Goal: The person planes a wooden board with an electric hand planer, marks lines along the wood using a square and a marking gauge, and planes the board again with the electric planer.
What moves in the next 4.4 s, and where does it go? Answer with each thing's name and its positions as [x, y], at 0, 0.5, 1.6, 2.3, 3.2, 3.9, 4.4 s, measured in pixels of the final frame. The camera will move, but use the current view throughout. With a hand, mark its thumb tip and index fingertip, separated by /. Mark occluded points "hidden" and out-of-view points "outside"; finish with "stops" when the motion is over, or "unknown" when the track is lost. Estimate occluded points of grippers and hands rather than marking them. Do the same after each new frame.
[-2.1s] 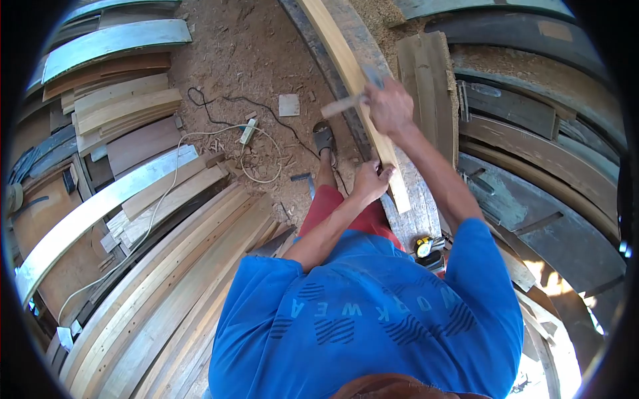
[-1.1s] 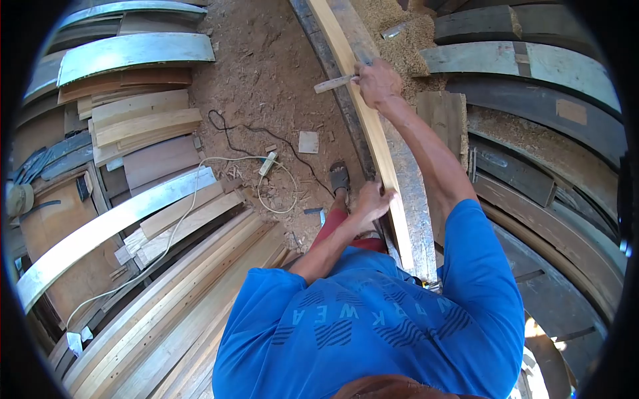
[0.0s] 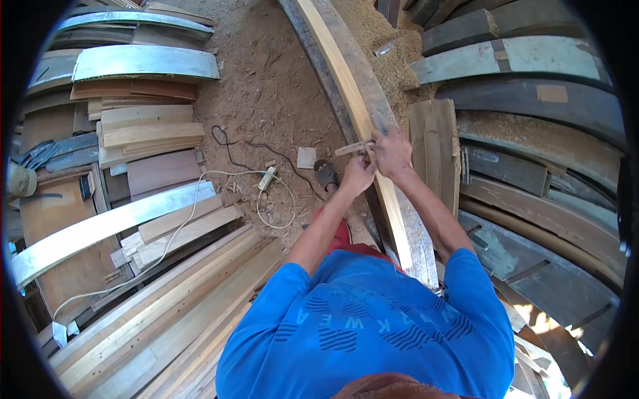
long pale wooden board: [361, 120] [351, 92] [333, 55] [312, 20] [307, 8] outside outside
wooden marking gauge: [365, 146] [323, 41] [314, 23] outside outside outside outside
left hand: [376, 167]/[369, 167] [376, 169]/[361, 145] [354, 103]/[340, 93] [333, 59]/[317, 48] [318, 32]/[313, 30] [305, 5]/[302, 7] outside
right hand: [370, 146]/[376, 138] [324, 43]/[330, 37] [315, 23]/[322, 22] outside outside outside outside

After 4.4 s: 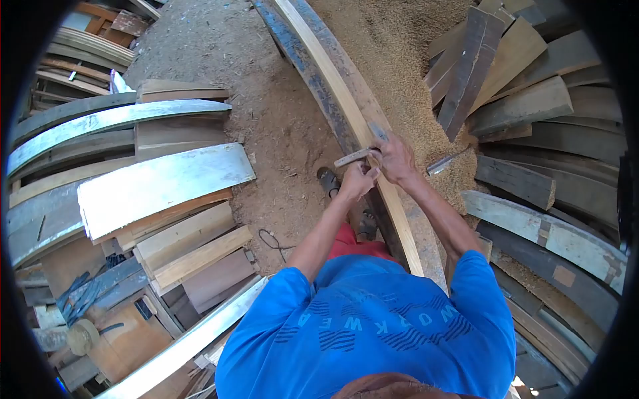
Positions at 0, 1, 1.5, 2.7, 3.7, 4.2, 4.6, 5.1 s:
long pale wooden board: [371, 150] [344, 95] [329, 73] [299, 24] [284, 4] outside outside [285, 4]
wooden marking gauge: [367, 152] [301, 34] [301, 36] outside outside outside outside outside
left hand: [377, 170]/[375, 167] [355, 121]/[343, 108] [327, 68]/[322, 65] [302, 31]/[296, 26] outside outside outside [259, 7]/[270, 3]
right hand: [372, 152]/[376, 146] [307, 35]/[311, 31] [306, 34]/[308, 30] outside outside outside outside outside

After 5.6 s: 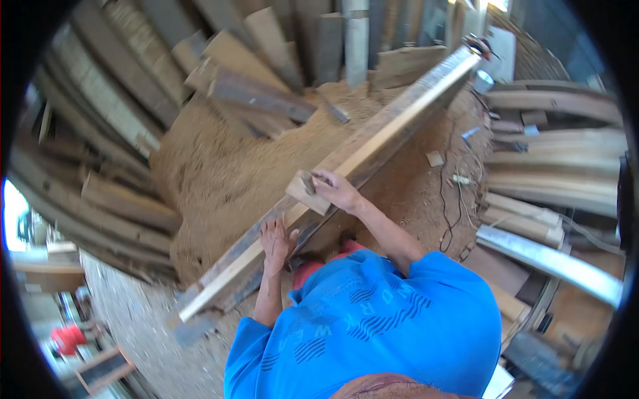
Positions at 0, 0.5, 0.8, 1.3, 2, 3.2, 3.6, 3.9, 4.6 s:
long pale wooden board: [349, 165] [386, 134] [387, 122] [386, 120] [402, 119] [398, 104] [392, 124] [397, 119] [389, 128]
wooden marking gauge: [309, 190] [379, 171] [344, 126] [351, 122] [358, 131] [403, 115] [420, 129] [401, 112] [404, 106]
left hand: [296, 232]/[281, 214] [324, 202]/[312, 185] [320, 197]/[305, 180] [336, 177]/[322, 164] [357, 195]/[351, 159] [359, 149]/[358, 130] [373, 148]/[372, 128] [380, 142]/[382, 123] [375, 147]/[374, 130]
right hand: [315, 184]/[309, 177] [386, 166]/[378, 175] [346, 121]/[357, 130] [354, 117]/[365, 120] [360, 127]/[369, 131] [407, 113]/[405, 122] [427, 131]/[431, 128] [397, 118]/[404, 111] [405, 112]/[407, 112]

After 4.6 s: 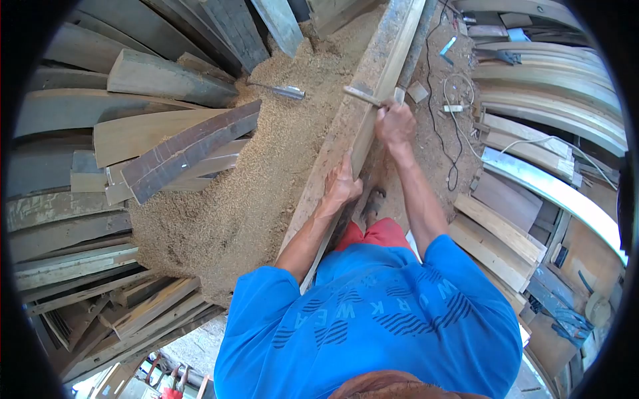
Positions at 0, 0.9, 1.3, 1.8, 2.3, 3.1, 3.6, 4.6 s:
long pale wooden board: [365, 135] [321, 246] [302, 293] [302, 297] [304, 303] [294, 330] [282, 318] [288, 321]
wooden marking gauge: [379, 101] [328, 200] [321, 214] [294, 298] [279, 330] [275, 341] [263, 361] [281, 324]
left hand: [356, 179]/[346, 150] [293, 309]/[283, 306] [290, 313]/[283, 312] [280, 339]/[268, 331] [277, 347]/[262, 343] [273, 353]/[266, 344] [276, 339]/[270, 330] [277, 346]/[265, 334]
right hand: [383, 112]/[385, 108] [338, 212]/[343, 198] [328, 224]/[331, 207] [296, 306]/[303, 296] [279, 337]/[284, 328] [278, 345]/[279, 339] [263, 365]/[267, 361] [285, 329]/[288, 324]

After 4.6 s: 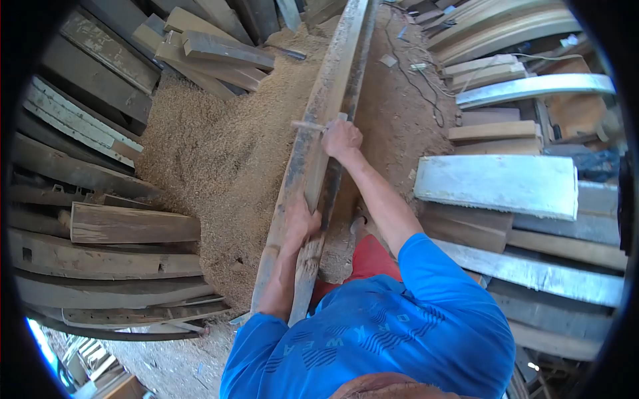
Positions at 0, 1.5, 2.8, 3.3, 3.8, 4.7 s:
long pale wooden board: [332, 115] [356, 25] [362, 5] [364, 14] [363, 11] outside
wooden marking gauge: [323, 127] [354, 21] outside [364, 3] outside outside
left hand: [317, 210]/[297, 190] [354, 77]/[338, 67] [364, 16]/[355, 13] [363, 34]/[352, 26] [365, 26]/[354, 23] [370, 6]/[360, 5]
right hand: [330, 130]/[331, 132] [359, 22]/[359, 25] outside [364, 4]/[367, 6] outside outside

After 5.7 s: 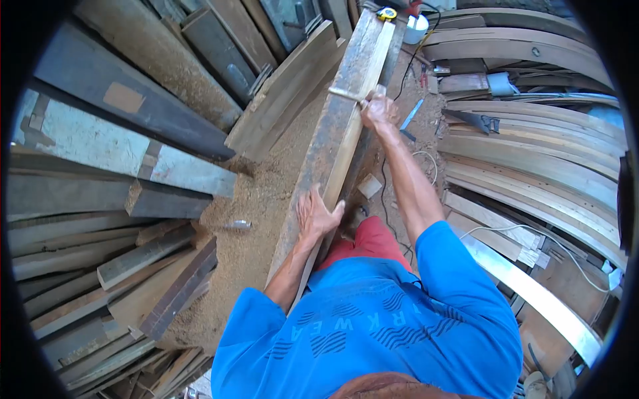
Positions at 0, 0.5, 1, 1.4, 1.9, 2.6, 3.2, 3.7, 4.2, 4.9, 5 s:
long pale wooden board: [339, 170] [357, 124] [358, 112] [360, 109] [352, 124] [355, 115] [355, 98] [359, 97] [359, 110] [367, 116] [358, 128]
wooden marking gauge: [361, 98] [375, 54] [382, 33] [386, 22] [419, 114] [478, 145] hidden hidden hidden hidden hidden
left hand: [339, 204]/[316, 184] [357, 149]/[342, 134] [358, 147]/[343, 132] [358, 148]/[343, 134] [355, 151]/[337, 134] [356, 147]/[337, 133] [338, 147]/[317, 133] [341, 149]/[319, 138] [368, 121]/[344, 117] [437, 51]/[419, 61] [439, 56]/[424, 73]
right hand: [362, 104]/[368, 103] [378, 55]/[383, 57] [386, 35]/[389, 36] [390, 24]/[392, 24] [420, 115]/[419, 116] [484, 154]/[482, 157] [449, 126]/[447, 126] [439, 55]/[438, 57] [406, 10]/[401, 12] [397, 36]/[379, 33] [391, 40]/[375, 37]

